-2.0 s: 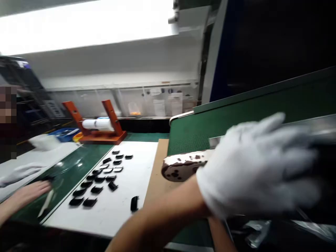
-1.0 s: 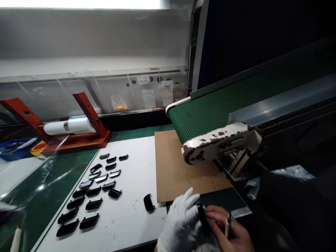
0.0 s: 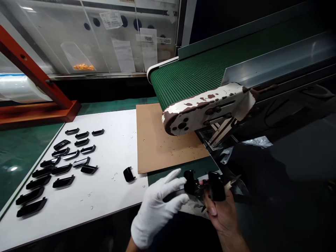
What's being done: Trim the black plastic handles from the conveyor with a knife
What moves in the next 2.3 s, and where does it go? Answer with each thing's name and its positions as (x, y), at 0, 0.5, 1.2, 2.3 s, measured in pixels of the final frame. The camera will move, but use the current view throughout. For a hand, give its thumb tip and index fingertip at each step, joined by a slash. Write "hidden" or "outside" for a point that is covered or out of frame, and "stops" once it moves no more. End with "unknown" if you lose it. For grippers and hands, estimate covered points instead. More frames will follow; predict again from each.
slim utility knife: (227, 187) (231, 179) (222, 190) hidden
glossy black plastic handle: (190, 182) (193, 190) (188, 196) hidden
glossy black plastic handle: (216, 186) (224, 187) (212, 193) hidden
curved black plastic runner: (203, 185) (209, 188) (199, 192) hidden
left hand: (188, 197)/(186, 178) (208, 222)/(187, 167) (200, 211)/(191, 180) unknown
right hand: (206, 187)/(202, 185) (212, 190)/(208, 188) (205, 198)/(200, 195) unknown

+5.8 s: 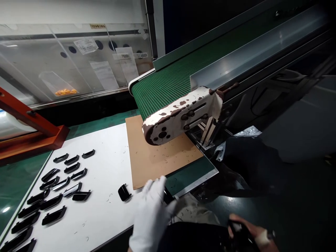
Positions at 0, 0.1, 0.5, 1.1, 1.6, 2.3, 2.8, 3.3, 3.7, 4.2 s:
slim utility knife: hidden (260, 214) (249, 210) (238, 201) (228, 200) (236, 219) (237, 204) (250, 177) (258, 160) (222, 199)
glossy black plastic handle: (167, 196) (158, 179) (157, 169) stops
glossy black plastic handle: hidden (244, 209) (228, 191) (213, 206) (202, 197) (213, 234) (214, 221) (211, 210) (209, 200) (204, 203)
curved black plastic runner: hidden (238, 224) (245, 202) (228, 205) (209, 199) (223, 226) (222, 213) hidden hidden hidden
left hand: (170, 199)/(165, 179) (163, 181)/(156, 167) (178, 181)/(167, 161) (231, 226)/(222, 198) (206, 205)/(199, 189) (224, 245)/(217, 221) (220, 229)/(215, 207) (220, 234)/(215, 217) (225, 213)/(214, 182) (230, 226)/(208, 181)

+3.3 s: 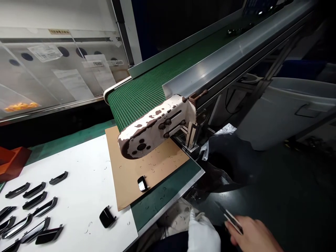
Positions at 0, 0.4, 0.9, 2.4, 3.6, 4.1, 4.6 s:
slim utility knife: (231, 174) (235, 157) (207, 206) (209, 201) (213, 202) stops
glossy black plastic handle: (200, 219) (196, 210) (188, 217) (194, 226) (198, 228) (200, 228) (201, 223)
left hand: (214, 238)/(208, 221) (212, 219)/(199, 188) (216, 235)/(191, 191) (218, 240)/(201, 213) (223, 245)/(207, 210) (221, 245)/(207, 214) (221, 242)/(203, 198)

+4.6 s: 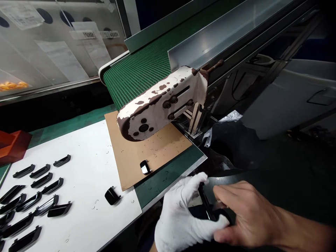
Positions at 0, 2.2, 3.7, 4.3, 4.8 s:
slim utility knife: (219, 183) (186, 181) (186, 181) (184, 176) (178, 191)
glossy black plastic handle: (145, 167) (156, 197) (165, 198) (158, 204) (157, 207)
glossy black plastic handle: (206, 203) (80, 217) stops
left hand: (226, 220)/(209, 180) (176, 205)/(148, 171) (181, 214)/(161, 171) (172, 212)/(159, 177) (182, 225)/(147, 176)
right hand: (219, 241)/(225, 214) (170, 191)/(170, 180) (168, 184)/(169, 182) (172, 178)/(169, 174) (169, 234)/(185, 202)

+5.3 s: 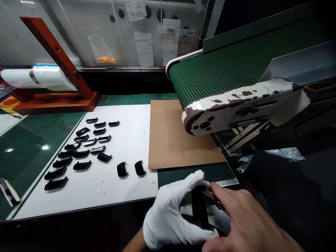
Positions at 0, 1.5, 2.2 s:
slim utility knife: (212, 195) (210, 205) (216, 190)
glossy black plastic handle: (200, 208) (198, 198) (203, 200)
left hand: (218, 239)/(203, 172) (217, 221)/(199, 169) (226, 235)/(204, 171)
right hand: (199, 249)/(207, 208) (205, 227)/(211, 213) (207, 237)/(214, 204)

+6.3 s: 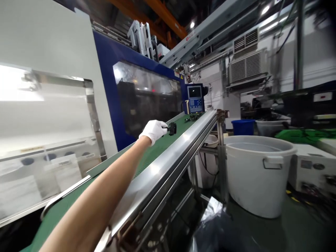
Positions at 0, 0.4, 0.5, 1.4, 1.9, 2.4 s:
glossy black plastic handle: (163, 129) outside outside hidden hidden hidden
glossy black plastic handle: (172, 129) outside hidden outside outside hidden
curved black plastic runner: (167, 129) outside outside outside hidden hidden
left hand: (170, 129)/(168, 129) outside unknown

